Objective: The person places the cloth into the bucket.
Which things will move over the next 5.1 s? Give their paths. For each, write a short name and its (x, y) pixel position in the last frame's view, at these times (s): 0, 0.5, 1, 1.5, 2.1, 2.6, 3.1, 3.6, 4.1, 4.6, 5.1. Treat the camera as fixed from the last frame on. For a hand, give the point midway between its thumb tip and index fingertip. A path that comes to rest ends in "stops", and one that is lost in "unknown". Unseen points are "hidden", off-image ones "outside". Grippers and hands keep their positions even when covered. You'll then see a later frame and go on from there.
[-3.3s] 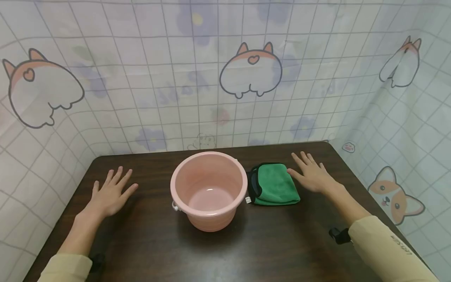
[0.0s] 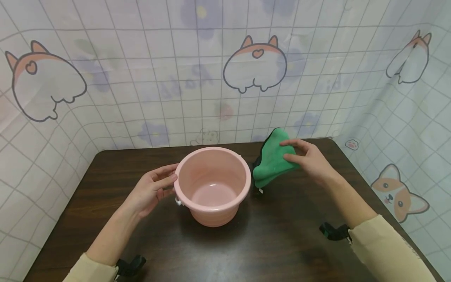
green cloth with black trim: (273, 159) (274, 149) (273, 140) (268, 132) (252, 126) (233, 131) (221, 139) (216, 154) (216, 158) stops
right hand: (279, 150) (280, 141) (280, 132) (275, 124) (261, 119) (243, 123) (232, 130) (227, 144) (225, 146) stops

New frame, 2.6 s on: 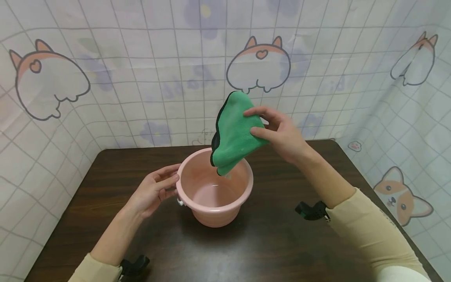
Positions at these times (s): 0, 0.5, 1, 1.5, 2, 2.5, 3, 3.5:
green cloth with black trim: (237, 132) (224, 140) (219, 155) (219, 159) (219, 160) (219, 162) (219, 163) (220, 166)
right hand: (247, 124) (236, 132) (230, 145) (228, 147) (228, 150) (228, 151) (227, 153) (228, 155)

